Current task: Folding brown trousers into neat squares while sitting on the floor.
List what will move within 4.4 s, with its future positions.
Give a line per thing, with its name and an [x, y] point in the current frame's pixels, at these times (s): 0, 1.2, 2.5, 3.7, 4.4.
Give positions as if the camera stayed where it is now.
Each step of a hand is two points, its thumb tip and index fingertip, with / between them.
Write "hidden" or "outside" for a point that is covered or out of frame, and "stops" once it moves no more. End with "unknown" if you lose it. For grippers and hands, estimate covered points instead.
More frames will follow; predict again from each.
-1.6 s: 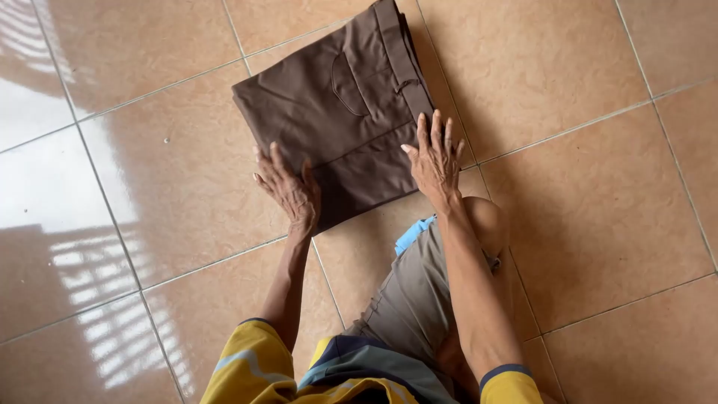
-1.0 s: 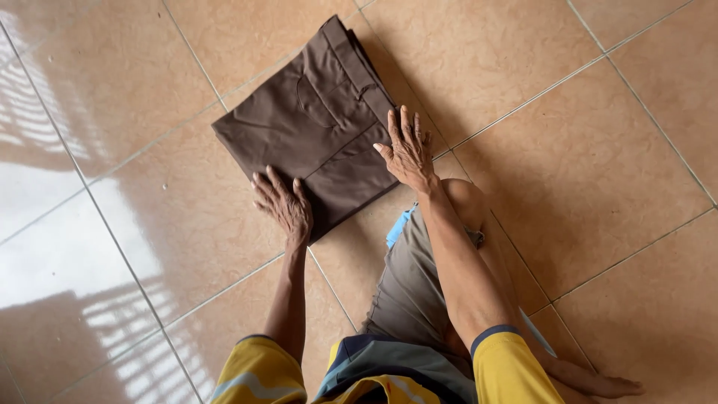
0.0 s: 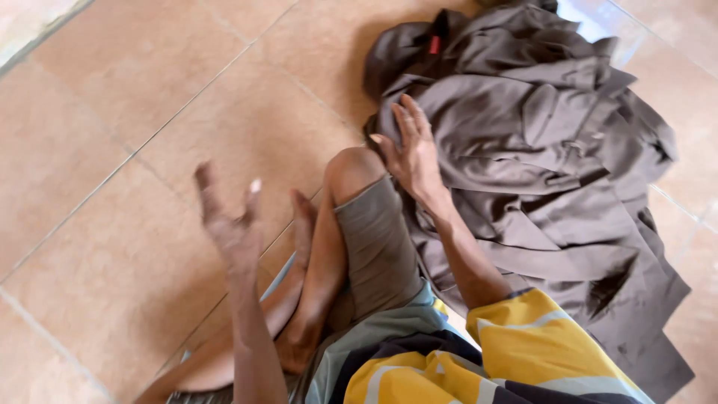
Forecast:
brown trousers: [505, 146] [487, 160] [237, 211] [138, 273] [80, 373]
left hand: [253, 186]/[207, 165] [431, 169]/[427, 151] [155, 301]/[141, 282] [183, 310]/[183, 311] outside
right hand: [375, 139]/[394, 109] [414, 214]/[427, 212] [250, 213]/[265, 193] [202, 206]/[176, 180] [254, 368]/[240, 357]

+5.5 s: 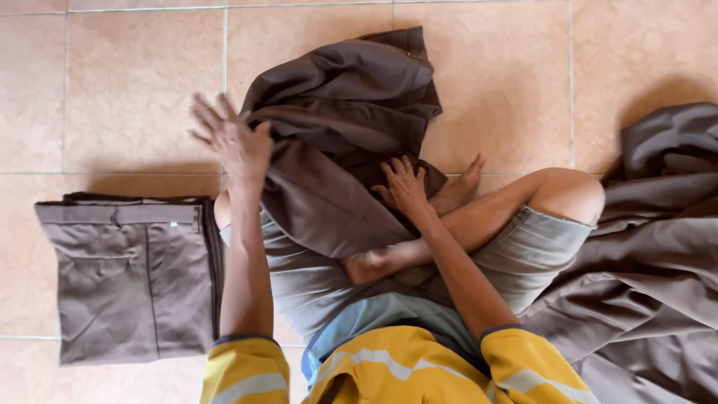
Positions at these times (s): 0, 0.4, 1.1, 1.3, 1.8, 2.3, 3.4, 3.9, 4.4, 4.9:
brown trousers: [342, 135] [352, 122] [340, 116] [341, 121] [337, 135] [349, 128] [316, 138] [338, 110] [353, 124] [335, 121]
left hand: [270, 128]/[222, 96] [368, 216]/[377, 203] [363, 89]/[350, 52] [375, 147]/[357, 117] [376, 173]/[356, 143] [377, 146]/[355, 116] [279, 127]/[271, 140] [271, 22]/[281, 16] [412, 135]/[418, 131] [395, 118]/[387, 107]
right hand: [375, 188]/[383, 165] [426, 160]/[423, 129] [366, 211]/[377, 184] [373, 193]/[378, 191] [410, 116]/[421, 110] [419, 127]/[417, 108] [441, 171]/[448, 161] [417, 167]/[417, 160] [428, 153]/[425, 140] [418, 134]/[428, 130]

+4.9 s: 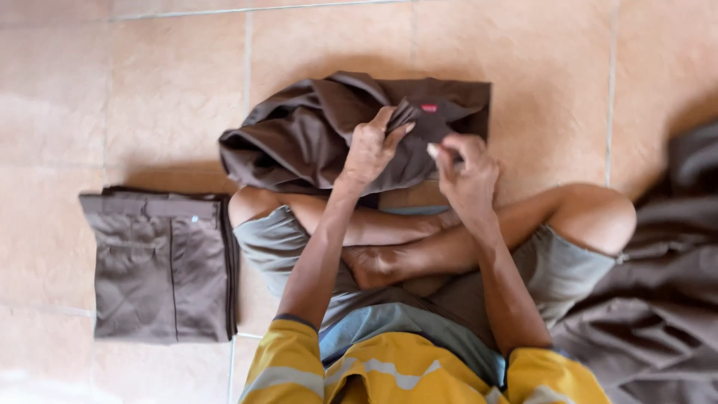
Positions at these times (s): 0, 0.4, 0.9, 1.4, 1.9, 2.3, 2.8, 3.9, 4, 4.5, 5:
brown trousers: [348, 132] [355, 142] [406, 75] [392, 100] [405, 104] [418, 104] stops
left hand: [410, 129]/[402, 117] [474, 157]/[466, 148] [276, 62]/[273, 56] [225, 144]/[227, 152] [232, 134]/[241, 143] [229, 129]/[236, 141] [229, 128]/[232, 136] [228, 130]/[233, 142] [229, 132]/[235, 149] [226, 138]/[226, 146] [223, 140]/[228, 147]
right hand: [433, 148]/[443, 144] [306, 189]/[316, 140] [507, 114]/[504, 73] [495, 163]/[475, 146] [467, 125]/[465, 95] [466, 107]/[487, 107] [467, 125]/[459, 117] [463, 134]/[462, 132] [466, 136]/[462, 136] [482, 159]/[488, 161] [479, 127]/[478, 132]

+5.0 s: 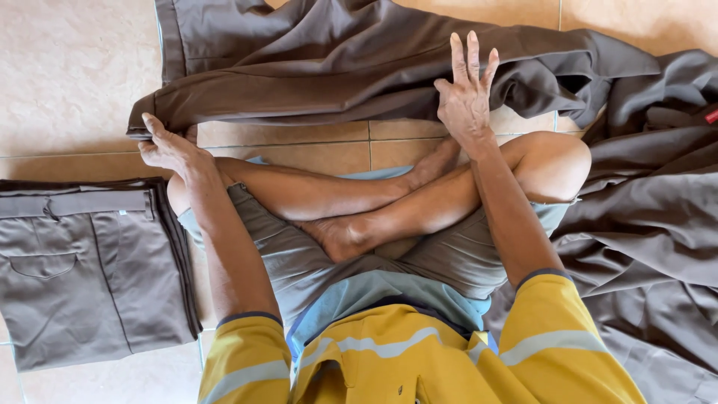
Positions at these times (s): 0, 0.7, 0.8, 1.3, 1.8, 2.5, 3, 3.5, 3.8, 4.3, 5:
brown trousers: [376, 67] [361, 61] [357, 62] [344, 5] [348, 67] [282, 54] outside [319, 47] [308, 47] [291, 67] [288, 69]
left hand: [143, 117]/[150, 125] [134, 113]/[140, 122] [122, 106]/[118, 117] [45, 5]/[47, 16] [329, 128]/[310, 91] [174, 71]/[177, 56] outside [236, 125]/[235, 113] [289, 122]/[276, 96] [290, 133]/[254, 110] [290, 131]/[250, 111]
right hand: [445, 87]/[444, 94] [480, 76]/[473, 65] [505, 68]/[497, 57] [574, 38]/[563, 35] [394, 108]/[387, 107] [445, 94]/[439, 83] outside [479, 96]/[468, 92] [427, 104]/[423, 98] [451, 72]/[462, 69] [450, 68]/[476, 60]

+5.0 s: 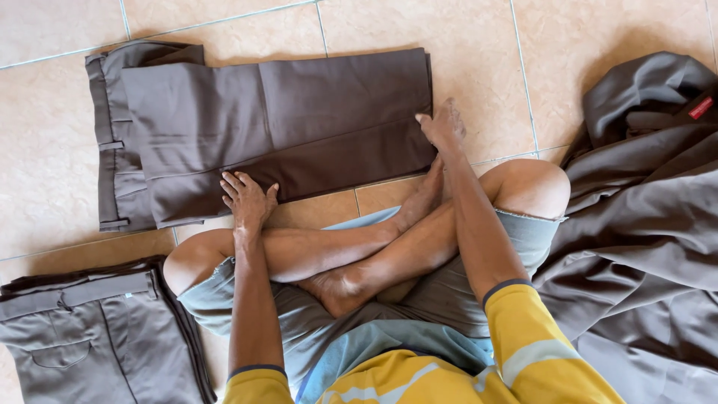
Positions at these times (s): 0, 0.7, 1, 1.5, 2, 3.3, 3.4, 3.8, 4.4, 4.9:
brown trousers: [269, 131] [274, 126] [272, 126] [237, 138] [258, 129] [244, 128] [225, 131] [222, 136] [278, 122] [288, 116]
left hand: [277, 187]/[238, 173] [295, 184]/[255, 156] [300, 188]/[261, 154] [309, 192]/[266, 154] [313, 188]/[304, 163] [354, 189]/[354, 170] [354, 184]/[351, 170] [350, 190]/[350, 181] [342, 175]/[332, 171] [357, 143]/[349, 141]
right hand: [421, 111]/[446, 100] [441, 111]/[448, 114] [448, 108]/[456, 109] [383, 100]/[394, 98] [425, 98]/[441, 87] [354, 100]/[351, 93] [294, 108]/[284, 99] [360, 121]/[367, 114] [445, 106]/[472, 88] [408, 124]/[415, 117]

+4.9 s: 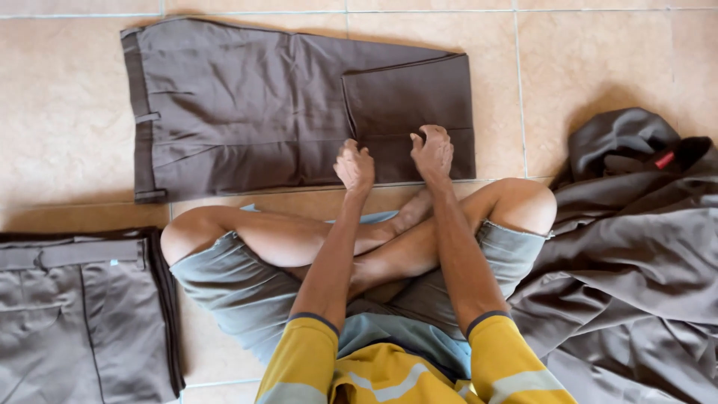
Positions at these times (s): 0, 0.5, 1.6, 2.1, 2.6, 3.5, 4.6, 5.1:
brown trousers: [301, 112] [292, 113] [304, 127] [293, 125] [293, 121] [302, 123] stops
left hand: [364, 148]/[356, 145] [313, 147]/[307, 149] [324, 161]/[326, 152] [338, 176]/[348, 173] [342, 179]/[349, 178] [232, 153]/[231, 155] [256, 148]/[226, 136] [258, 147]/[224, 134]
right hand: [415, 136]/[422, 130] [451, 124]/[457, 127] [464, 114]/[475, 111] [347, 66]/[349, 51] [369, 149]/[378, 155] [374, 149]/[389, 152] [302, 103]/[307, 67] [360, 88]/[383, 64]

